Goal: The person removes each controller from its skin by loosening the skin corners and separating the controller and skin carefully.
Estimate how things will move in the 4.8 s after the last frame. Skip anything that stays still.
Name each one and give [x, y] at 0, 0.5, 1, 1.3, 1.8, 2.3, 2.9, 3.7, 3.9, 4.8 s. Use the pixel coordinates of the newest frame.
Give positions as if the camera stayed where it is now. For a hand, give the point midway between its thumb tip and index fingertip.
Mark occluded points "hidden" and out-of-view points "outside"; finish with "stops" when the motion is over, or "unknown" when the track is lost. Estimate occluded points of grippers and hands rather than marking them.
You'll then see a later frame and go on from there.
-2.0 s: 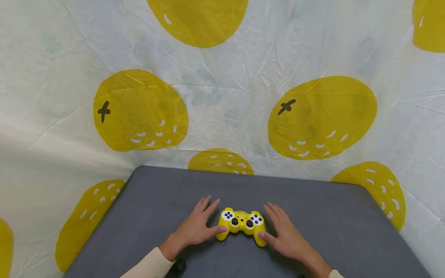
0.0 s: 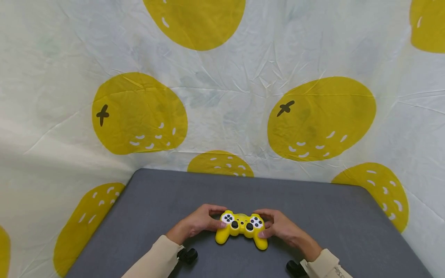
game controller in yellow silicone skin: [242, 225] [242, 226] [243, 223] [243, 222] [244, 218] [244, 216] [243, 215] [243, 214] [243, 212] [245, 209]
left hand: [232, 220] [232, 220] [233, 217] [233, 215] [233, 211] [234, 209] [232, 209] [232, 207] stops
right hand: [260, 226] [260, 226] [261, 225] [261, 222] [262, 218] [263, 216] [263, 215] [263, 215] [263, 214] [267, 211]

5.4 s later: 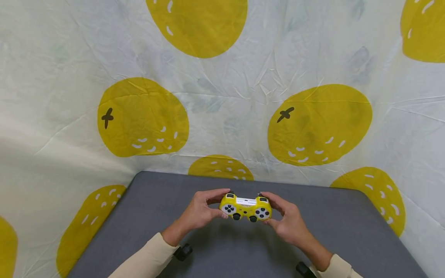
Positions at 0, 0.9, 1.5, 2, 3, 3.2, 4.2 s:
left hand: [234, 204] [233, 209] [233, 208] [232, 208] [235, 209] [234, 210] [235, 215]

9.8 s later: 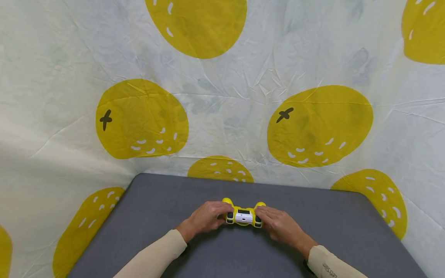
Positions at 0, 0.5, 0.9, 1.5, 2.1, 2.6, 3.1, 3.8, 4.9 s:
right hand: [264, 221] [263, 222] [260, 223] [257, 222] [258, 222] [260, 219] [260, 214] [263, 212] [271, 210]

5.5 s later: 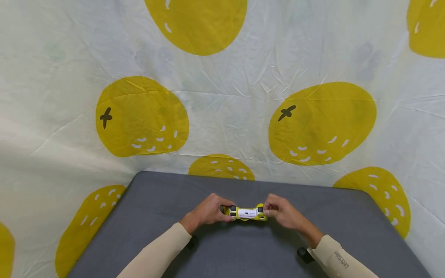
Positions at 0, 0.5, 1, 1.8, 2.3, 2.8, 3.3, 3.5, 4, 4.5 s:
right hand: [268, 215] [261, 219] [261, 221] [263, 219] [261, 219] [261, 220] [260, 220] [259, 220] [268, 220] [275, 221]

